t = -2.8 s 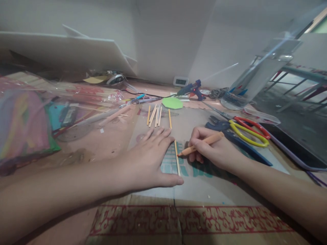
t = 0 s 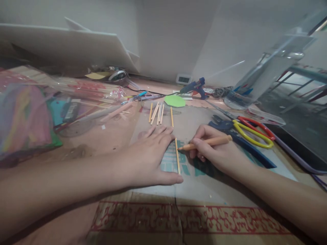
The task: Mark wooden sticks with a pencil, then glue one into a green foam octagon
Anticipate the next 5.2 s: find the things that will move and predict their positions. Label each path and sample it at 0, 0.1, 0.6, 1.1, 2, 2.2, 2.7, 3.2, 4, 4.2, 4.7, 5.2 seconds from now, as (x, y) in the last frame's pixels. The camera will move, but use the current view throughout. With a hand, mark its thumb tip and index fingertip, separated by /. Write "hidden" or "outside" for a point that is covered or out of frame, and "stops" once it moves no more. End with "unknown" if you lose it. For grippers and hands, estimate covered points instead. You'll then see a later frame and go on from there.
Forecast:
orange marker pen: (205, 143) (204, 143) (205, 147) (207, 153) (209, 158) (210, 162) (209, 161) (210, 163) (210, 159) (208, 153) (210, 158) (210, 161)
left hand: (182, 180)/(174, 134) (182, 180)/(174, 136) (183, 180)/(173, 138) (183, 180)/(173, 137) (182, 180)/(173, 135) (182, 181)/(174, 135) (176, 150)/(179, 151) stops
right hand: (187, 140)/(197, 146) (187, 140)/(196, 145) (186, 146)/(197, 150) (188, 151)/(198, 157) (189, 159)/(198, 164) (189, 165)/(199, 169) (187, 162)/(199, 166) (188, 166)/(200, 168) (188, 162)/(200, 165) (187, 153)/(199, 159) (186, 159)/(200, 163) (188, 163)/(200, 166)

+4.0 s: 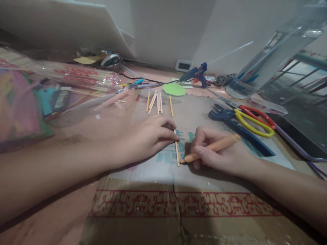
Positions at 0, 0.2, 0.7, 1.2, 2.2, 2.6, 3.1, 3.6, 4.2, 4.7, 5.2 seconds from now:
orange marker pen: (211, 148) (209, 142) (210, 147) (210, 150) (211, 150) (212, 150) (210, 141) (211, 143) (212, 143) (213, 148) (212, 144)
right hand: (187, 151)/(199, 154) (186, 142)/(198, 148) (185, 148)/(200, 152) (188, 152)/(200, 155) (189, 154)/(201, 157) (189, 151)/(201, 155) (189, 142)/(201, 146) (188, 144)/(201, 149) (188, 142)/(200, 149) (187, 150)/(202, 154) (190, 146)/(203, 151)

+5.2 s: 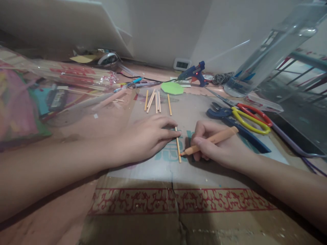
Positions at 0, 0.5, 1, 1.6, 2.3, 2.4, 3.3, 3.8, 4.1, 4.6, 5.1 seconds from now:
orange marker pen: (209, 142) (210, 145) (210, 144) (210, 147) (211, 147) (211, 147) (208, 137) (205, 133) (203, 133) (206, 138) (203, 131)
left hand: (172, 139)/(181, 138) (172, 139)/(180, 137) (171, 138)/(181, 137) (170, 139)/(180, 138) (171, 138)/(182, 137) (171, 138)/(181, 137) (177, 157)/(184, 128) (180, 164)/(174, 126) (180, 164)/(178, 123) (176, 161)/(177, 123) (177, 162)/(178, 123)
right hand: (189, 143)/(200, 149) (188, 145)/(199, 150) (188, 145)/(200, 150) (188, 149)/(201, 152) (188, 150)/(201, 153) (188, 149)/(201, 153) (185, 136)/(198, 142) (186, 127)/(195, 136) (186, 128)/(188, 135) (188, 135)/(196, 143) (186, 129)/(193, 137)

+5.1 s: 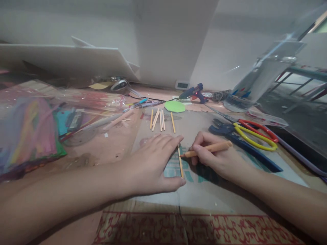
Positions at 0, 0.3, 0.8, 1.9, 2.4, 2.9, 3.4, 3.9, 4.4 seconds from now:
orange marker pen: (206, 150) (207, 154) (206, 149) (205, 150) (206, 150) (207, 152) (206, 152) (207, 156) (207, 156)
right hand: (190, 148)/(197, 156) (190, 151)/(198, 161) (188, 146)/(196, 154) (187, 148)/(195, 155) (187, 147)/(195, 154) (188, 149)/(197, 157) (188, 149)/(196, 158) (188, 154)/(197, 162) (187, 155)/(196, 162)

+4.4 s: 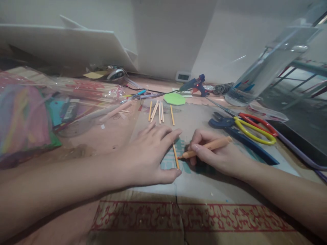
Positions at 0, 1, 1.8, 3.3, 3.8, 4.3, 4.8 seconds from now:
orange marker pen: (206, 148) (205, 144) (206, 145) (215, 132) (207, 139) (204, 134) (205, 136)
right hand: (186, 147)/(195, 154) (185, 142)/(194, 150) (185, 142)/(195, 149) (196, 133)/(201, 142) (190, 136)/(197, 145) (187, 133)/(195, 141) (187, 134)/(195, 142)

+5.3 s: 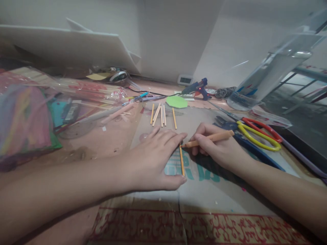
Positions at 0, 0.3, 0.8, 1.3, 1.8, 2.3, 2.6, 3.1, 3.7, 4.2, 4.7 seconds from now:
orange marker pen: (208, 139) (208, 142) (209, 145) (208, 142) (207, 137) (206, 134) (205, 135) (204, 135) stops
left hand: (184, 179)/(186, 137) (185, 180)/(180, 139) (187, 184)/(179, 141) (186, 183)/(179, 141) (185, 182)/(179, 143) (185, 182)/(180, 142) (185, 182)/(180, 142) (185, 182)/(186, 155) (185, 184)/(183, 159) (185, 184)/(182, 159) (183, 183)/(179, 159)
right hand: (190, 137)/(197, 145) (189, 140)/(199, 147) (190, 143)/(198, 151) (191, 138)/(197, 147) (190, 133)/(196, 141) (191, 130)/(196, 139) (190, 133)/(195, 142) (189, 131)/(194, 139) stops

